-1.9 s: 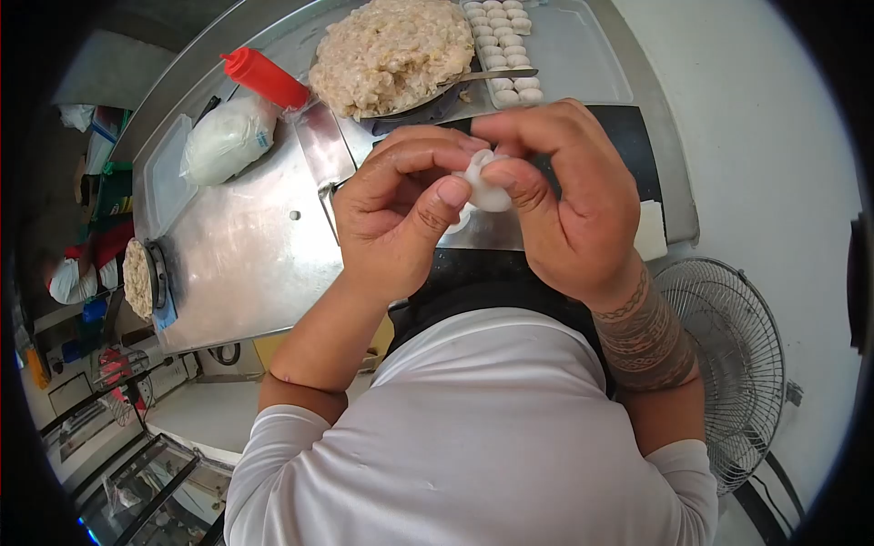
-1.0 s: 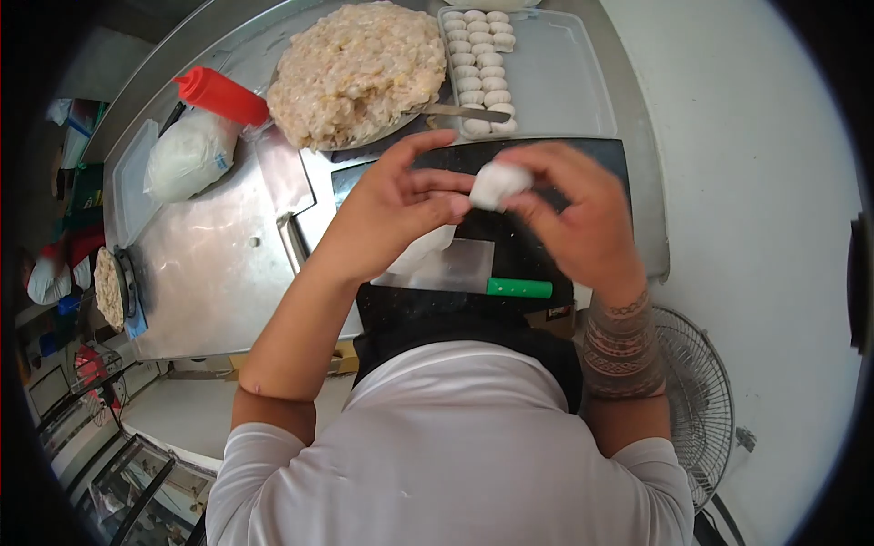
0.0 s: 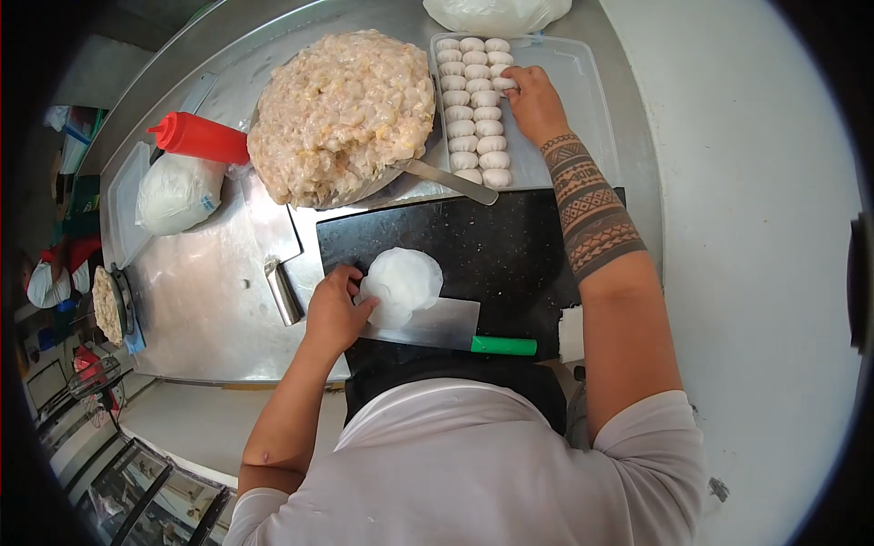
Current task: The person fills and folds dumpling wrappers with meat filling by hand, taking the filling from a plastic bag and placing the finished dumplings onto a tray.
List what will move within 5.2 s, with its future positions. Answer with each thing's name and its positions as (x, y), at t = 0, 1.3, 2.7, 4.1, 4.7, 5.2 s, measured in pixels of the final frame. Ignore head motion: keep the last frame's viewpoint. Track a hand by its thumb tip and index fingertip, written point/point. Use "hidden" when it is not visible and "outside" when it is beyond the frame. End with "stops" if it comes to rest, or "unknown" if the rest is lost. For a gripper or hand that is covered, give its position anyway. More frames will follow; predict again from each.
white dumpling wrapper / dumpling: hidden (497, 355) (319, 246) (335, 236) (335, 249) (328, 269)
stack of white dumpling wrappers: (403, 284) (428, 294) (415, 304) stops
flat metal filling spatula: (452, 182) (452, 182) (379, 173) (372, 190) (362, 227) (355, 274)
left hand: (372, 299)/(357, 279) (384, 330)/(395, 302) (295, 221)/(315, 218) (301, 221)/(322, 209) (297, 231)/(326, 217) (287, 250)/(321, 235)
right hand: (510, 89)/(505, 74) (543, 348)/(532, 333) (425, 172)/(397, 162) (424, 191)/(393, 183) (432, 252)/(387, 231) (442, 297)/(387, 279)

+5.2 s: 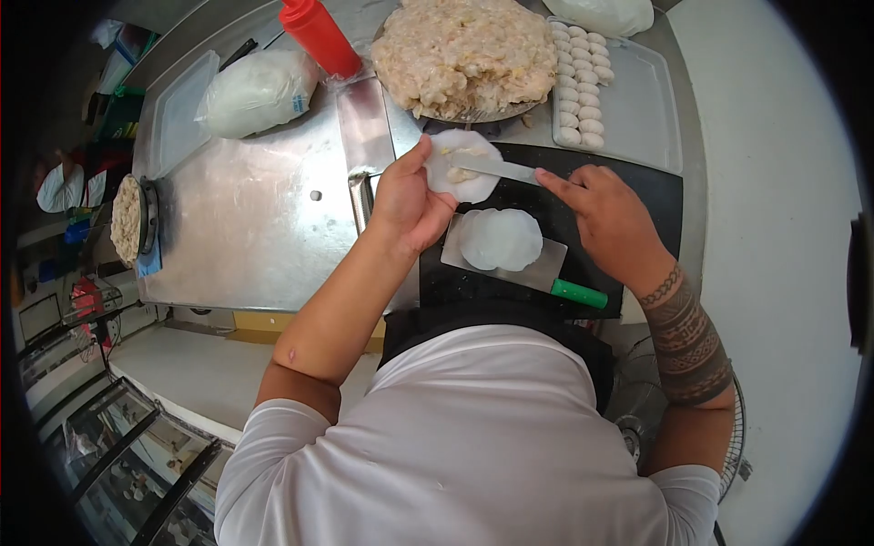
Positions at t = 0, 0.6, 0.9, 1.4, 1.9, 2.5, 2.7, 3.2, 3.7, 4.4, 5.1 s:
white dumpling wrapper / dumpling: (463, 165) (439, 145) (445, 150) (445, 146) (418, 169) (424, 161) (459, 164) (551, 225) (592, 276) (611, 335) (617, 319)
flat metal filling spatula: (503, 169) (486, 115) (475, 141) (509, 136) (493, 149) (537, 116) (535, 106) (585, 123) stops
left hand: (427, 136)/(463, 134) (409, 125)/(431, 120) (412, 127)/(440, 123) (430, 128)/(439, 125) (400, 152)/(414, 151) (386, 143)/(421, 133) (414, 130)/(456, 123) (521, 227)/(535, 171) (597, 331)/(585, 206) (608, 391)/(652, 316) (621, 345)/(628, 292)
right hand: (587, 200)/(547, 172) (546, 128)/(516, 114) (553, 169)/(515, 149) (549, 139)/(538, 133) (539, 159)/(527, 151) (605, 147)/(583, 124) (552, 121)/(546, 104) (579, 247)/(604, 215) (627, 369)/(665, 298) (655, 343)/(662, 317) (654, 333)/(666, 318)

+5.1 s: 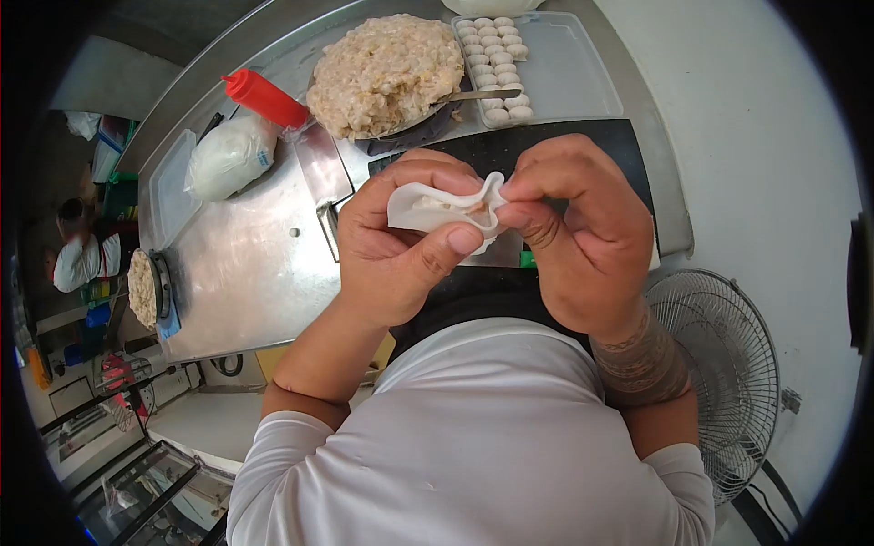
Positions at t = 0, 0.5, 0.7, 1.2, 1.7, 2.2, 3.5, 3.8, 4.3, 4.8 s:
white dumpling wrapper / dumpling: (448, 212) (436, 221) (430, 221) (428, 215) (443, 202) (466, 204) (513, 157) (567, 80) (523, 62) (521, 60)
left hand: (474, 240)/(462, 188) (445, 237)/(442, 192) (460, 244)/(442, 189) (421, 233)/(413, 179) (410, 216)/(409, 171) (430, 214)/(431, 184) (504, 154)/(514, 123) (470, 173)/(471, 147) (413, 221)/(408, 204) (422, 228)/(412, 216)
right hand: (495, 213)/(508, 195) (473, 204)/(484, 193) (475, 215)/(485, 199) (458, 215)/(471, 198) (463, 197)/(471, 186) (476, 191)/(481, 183) (540, 163)/(534, 101) (567, 84)/(570, 67) (527, 62)/(520, 50) (526, 62)/(519, 52)

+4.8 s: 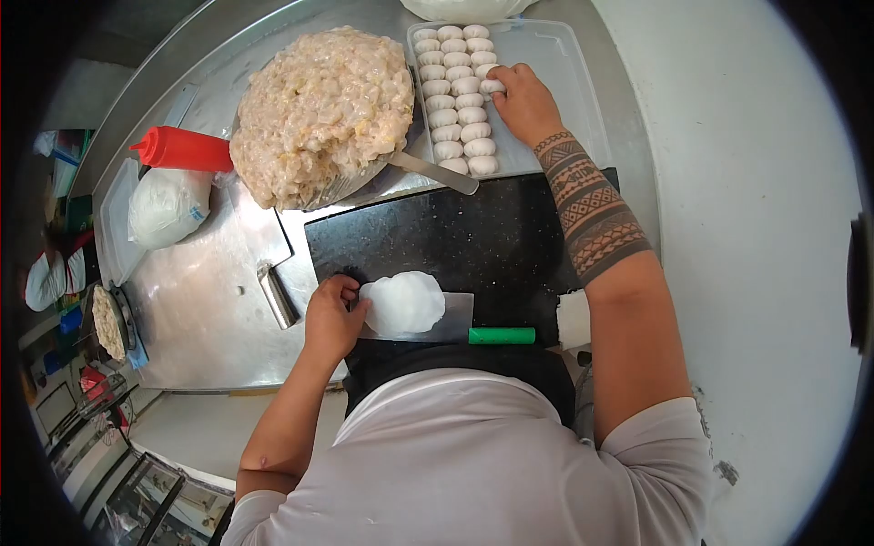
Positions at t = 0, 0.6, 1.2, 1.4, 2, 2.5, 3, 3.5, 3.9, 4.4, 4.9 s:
white dumpling wrapper / dumpling: hidden hidden (415, 328) (423, 349) (497, 334) (295, 346) (328, 260) (320, 241) (307, 253) (283, 258) (269, 289)
stack of white dumpling wrappers: (403, 303) (405, 295) (412, 322) (418, 324) (408, 289) (411, 296) stops
flat metal filling spatula: (434, 172) (434, 172) (434, 172) (434, 172) (434, 172) (372, 168) (362, 161) (353, 210) (345, 238) (351, 222) (431, 161)
left hand: (365, 304)/(353, 289) (364, 294)/(361, 288) (408, 349)/(415, 328) (413, 362)/(422, 340) (358, 311)/(372, 284) (280, 349)/(300, 334) (311, 245)/(331, 242) (281, 231)/(309, 215) (270, 241)/(298, 224) (246, 247)/(274, 225) (219, 273)/(257, 241)
right hand: (497, 93)/(491, 77) (561, 188)/(575, 162) (413, 361)/(437, 353) (424, 363)/(440, 358) (505, 325)/(513, 299) (395, 184)/(403, 173) (397, 155)/(389, 148) (400, 220)/(367, 209) (430, 275)/(363, 250) (407, 254)/(360, 235) (304, 313)/(297, 299)

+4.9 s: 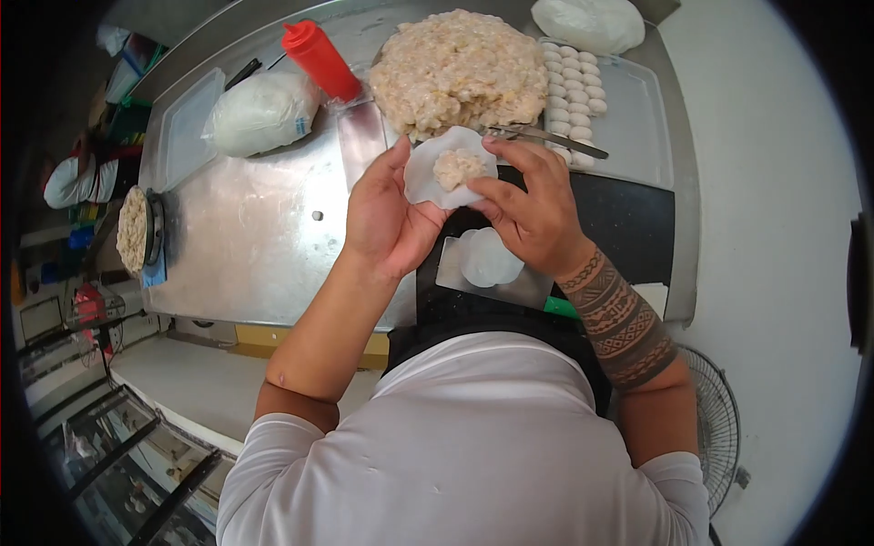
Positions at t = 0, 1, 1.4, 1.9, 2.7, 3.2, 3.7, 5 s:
white dumpling wrapper / dumpling: (451, 169) (526, 321) (529, 333) (554, 329) (580, 314) (583, 306) (581, 302) (619, 183)
left hand: (400, 139)/(446, 130) (553, 379)/(562, 283) (549, 376)/(549, 304) (564, 355)/(569, 302) (568, 329)/(570, 289) (569, 316)/(575, 279) (564, 301)/(576, 281) (537, 222)/(529, 183)
right hand: (481, 199)/(482, 183) (597, 332)/(597, 313) (586, 348)/(595, 331) (609, 332)/(615, 316) (621, 312)/(623, 304) (613, 299)/(613, 294) (599, 297)/(602, 289) (622, 191)/(627, 172)

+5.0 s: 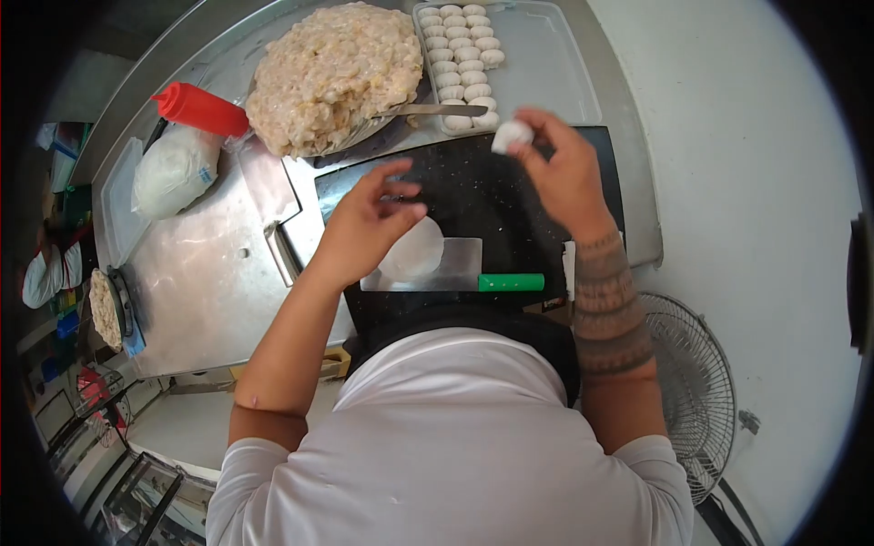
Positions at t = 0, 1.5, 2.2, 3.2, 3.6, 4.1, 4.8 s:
white dumpling wrapper / dumpling: (512, 136) (493, 68) stops
white dumpling wrapper: hidden (422, 256) (502, 240) (339, 213) (343, 189) (348, 172) (330, 186)
stack of white dumpling wrappers: (414, 250) (417, 253) (430, 244) (389, 248) stops
flat metal filling spatula: (444, 109) (444, 109) (444, 109) (408, 82) (397, 110) (381, 122) (372, 173)
left hand: (420, 209)/(408, 167) (406, 256)/(411, 240) (383, 262)/(394, 244) (316, 192)/(340, 194) (317, 175)/(339, 170) (311, 162)/(333, 150) (295, 173)/(326, 162)
right hand: (515, 145)/(518, 121) (452, 247)/(460, 233) (542, 236)/(546, 216) (464, 81)/(447, 73) (444, 109)/(428, 106) (429, 108)/(407, 108) (446, 168)/(400, 157)

